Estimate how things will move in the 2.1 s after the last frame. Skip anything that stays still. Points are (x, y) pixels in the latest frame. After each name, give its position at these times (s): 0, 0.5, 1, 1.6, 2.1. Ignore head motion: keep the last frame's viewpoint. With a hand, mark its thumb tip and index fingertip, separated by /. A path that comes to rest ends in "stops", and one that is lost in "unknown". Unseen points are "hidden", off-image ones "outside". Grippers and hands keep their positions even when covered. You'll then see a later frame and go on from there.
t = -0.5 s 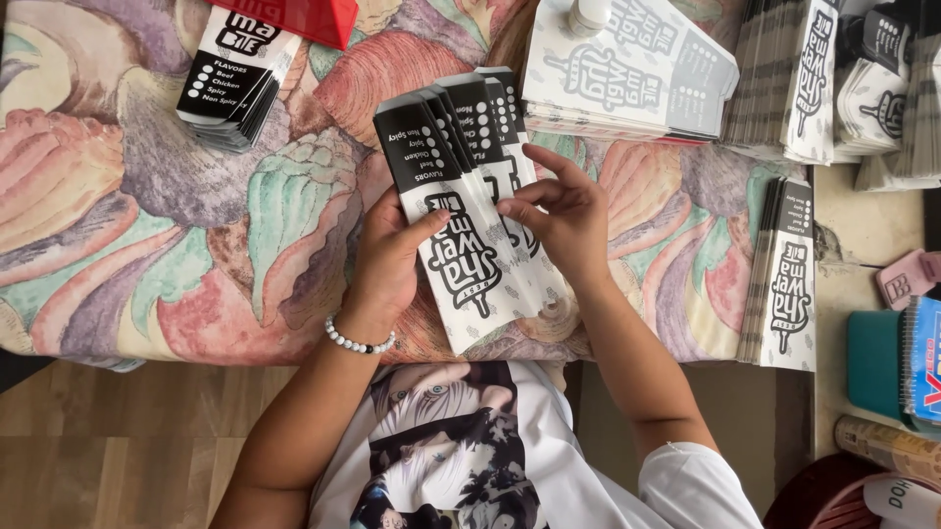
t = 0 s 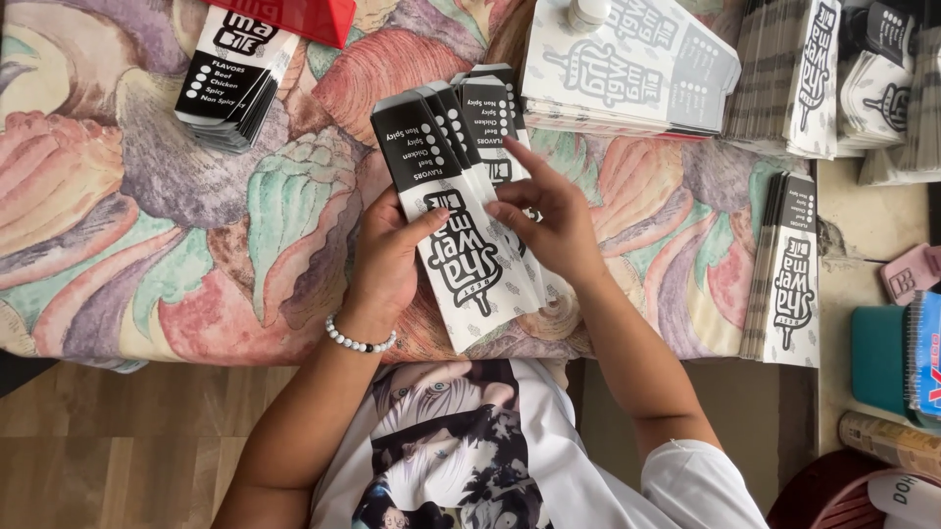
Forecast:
right hand: (486, 211)/(508, 137) (515, 185)/(543, 136) (518, 188)/(541, 140) (496, 202)/(526, 135) (506, 206)/(534, 152)

